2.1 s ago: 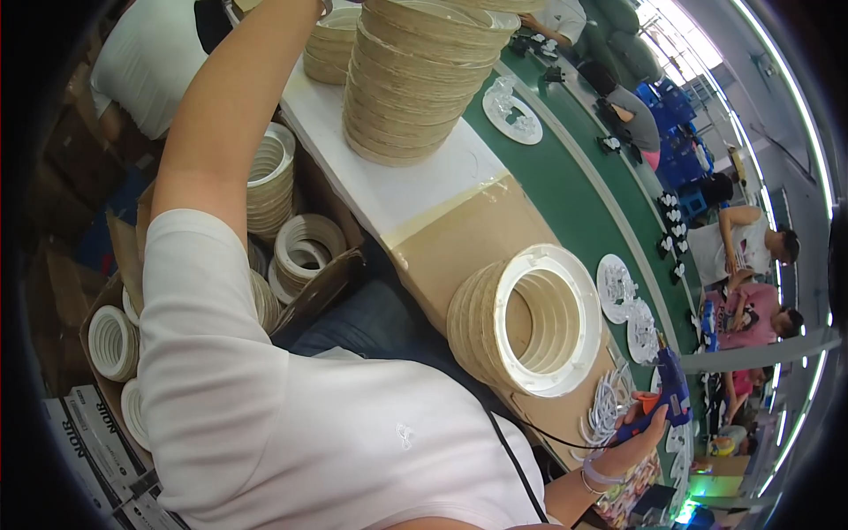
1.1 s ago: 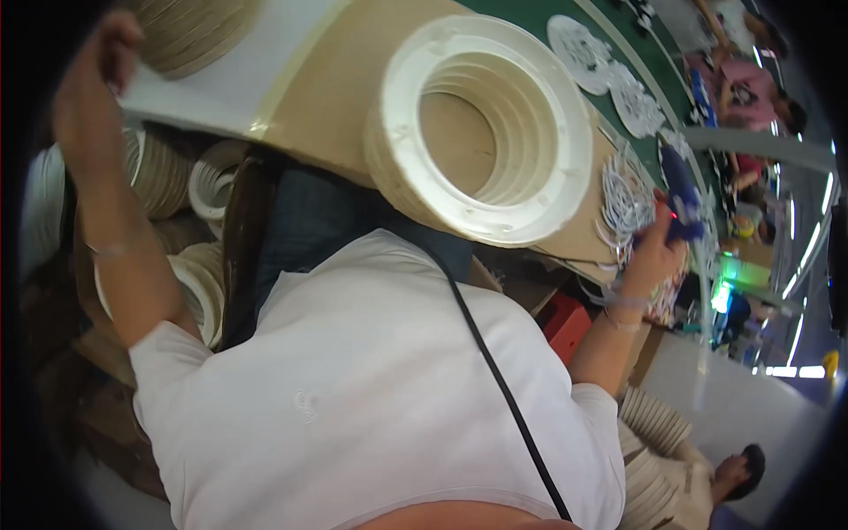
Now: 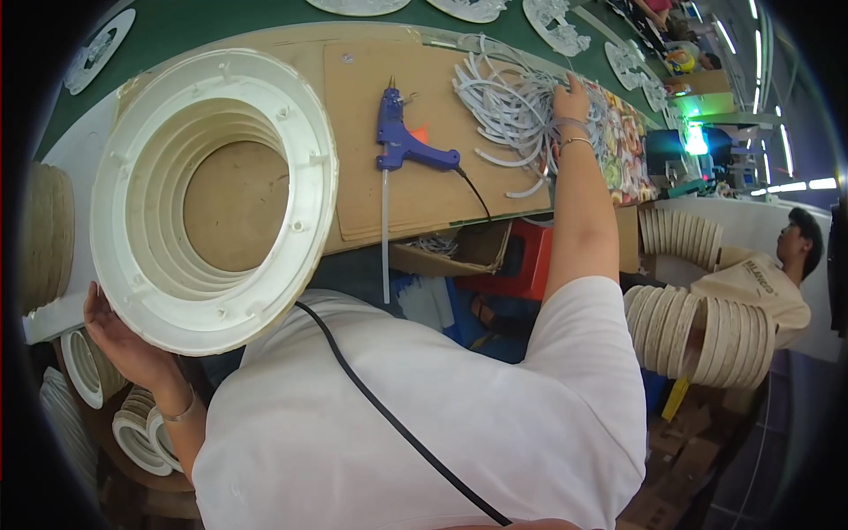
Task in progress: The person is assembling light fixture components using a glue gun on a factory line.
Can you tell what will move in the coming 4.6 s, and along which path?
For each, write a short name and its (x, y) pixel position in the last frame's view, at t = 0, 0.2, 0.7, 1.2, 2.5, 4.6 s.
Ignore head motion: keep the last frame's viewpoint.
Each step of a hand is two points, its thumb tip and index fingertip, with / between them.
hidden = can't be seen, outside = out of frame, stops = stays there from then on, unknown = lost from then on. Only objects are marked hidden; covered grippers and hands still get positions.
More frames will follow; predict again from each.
wired white LED strip pair: hidden hidden (578, 95) (598, 115) (659, 110) (660, 18)
left hand: (97, 313)/(95, 280) (87, 325)/(88, 286) (93, 305)/(93, 269) (94, 301)/(95, 270) (67, 399)/(49, 359) unknown
right hand: (557, 85)/(565, 74) (541, 84)/(543, 80) (617, 79)/(609, 80) (628, 87)/(624, 81) (696, 61)/(691, 66) (723, 32)/(702, 11)

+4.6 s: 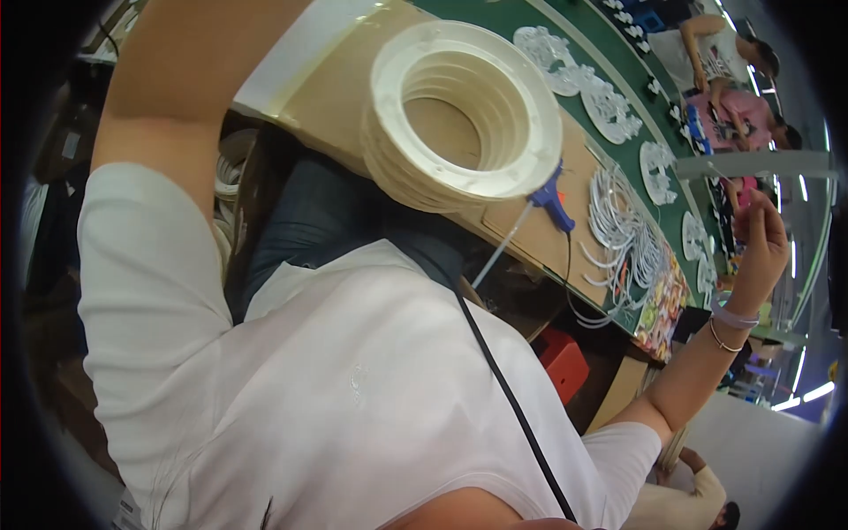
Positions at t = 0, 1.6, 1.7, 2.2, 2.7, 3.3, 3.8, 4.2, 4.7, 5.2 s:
wired white LED strip pair: (726, 185) (627, 113) (574, 102) (571, 128) (572, 128) (432, 139) (489, 70) (493, 160) (536, 123) (554, 187)
right hand: (755, 198)/(750, 187) (656, 93)/(647, 74) (652, 104)/(643, 81) (655, 86)/(652, 73) (621, 59)/(614, 42) (505, 60)/(484, 48) (607, 140)/(595, 155) (583, 142)/(573, 144) (640, 159)/(627, 156) (570, 111)/(558, 108)

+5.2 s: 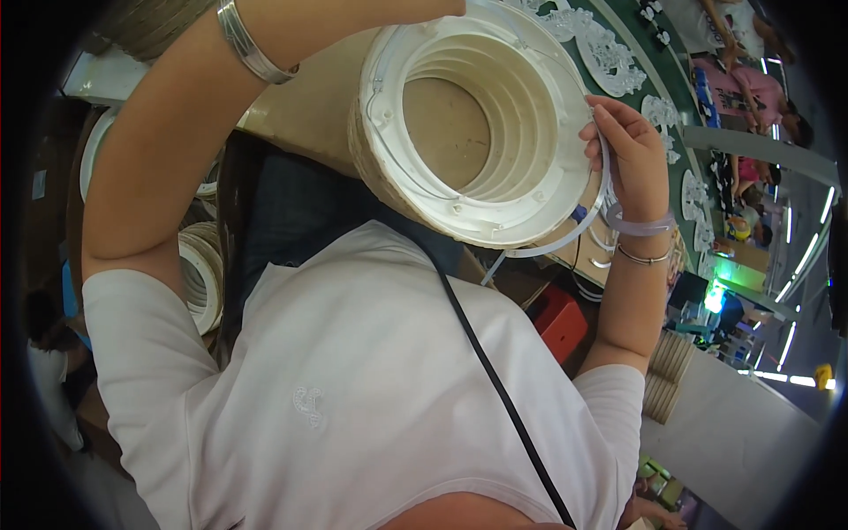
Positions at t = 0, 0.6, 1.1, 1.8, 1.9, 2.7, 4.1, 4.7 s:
wired white LED strip pair: (583, 219) (595, 234) (586, 228) (587, 223) (586, 222) (588, 225) (566, 250) (554, 244)
left hand: outside (453, 10)/(454, 5) (429, 43)/(424, 46) (449, 33)/(439, 36) (455, 30)/(446, 33) (441, 55)/(433, 59) (424, 54)/(414, 53) (437, 45)/(447, 30)
right hand: (601, 108)/(585, 97) (609, 110)/(593, 100) (599, 111)/(587, 103) (599, 120)/(593, 110) (599, 120)/(594, 111) (596, 123)/(589, 113) (589, 147)/(589, 127) (572, 135)/(576, 125)

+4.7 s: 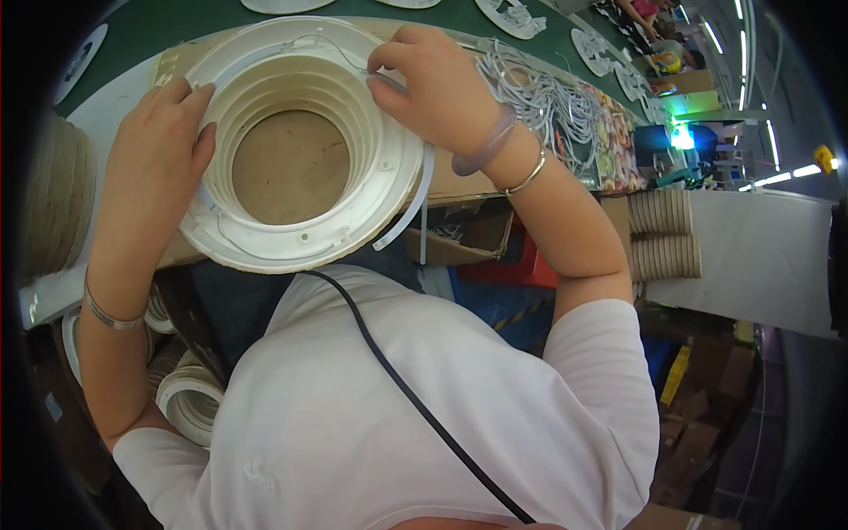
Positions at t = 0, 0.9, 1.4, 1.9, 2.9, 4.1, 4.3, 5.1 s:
wired white LED strip pair: (420, 192) (406, 223) (417, 134) (419, 129) (410, 202) (398, 196) (378, 207) (383, 208)
left hand: (199, 116)/(201, 96) (210, 156)/(213, 109) (226, 245)/(230, 225) (190, 253)/(194, 218) (209, 196)/(197, 191) (200, 169)/(202, 155) (197, 168)/(199, 154) (278, 242)/(298, 232)
right hand: (380, 80)/(380, 68) (383, 166)/(368, 138) (382, 250)/(368, 234) (382, 253)/(372, 238) (448, 196)/(423, 181) (438, 170)/(393, 152) (428, 175)/(388, 164) (424, 179)/(385, 171)

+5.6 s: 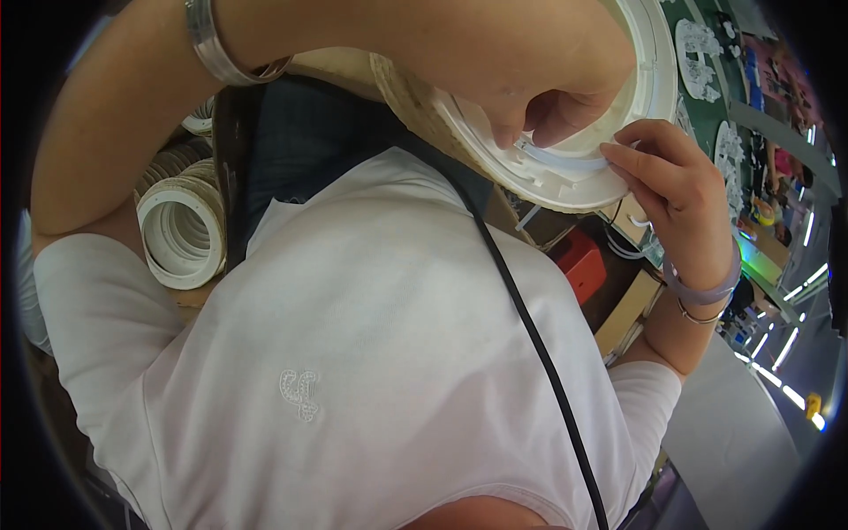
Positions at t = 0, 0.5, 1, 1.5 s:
left hand: (533, 105)/(516, 74) (526, 114)/(506, 97) (510, 95)/(492, 70) (515, 164)/(527, 144)

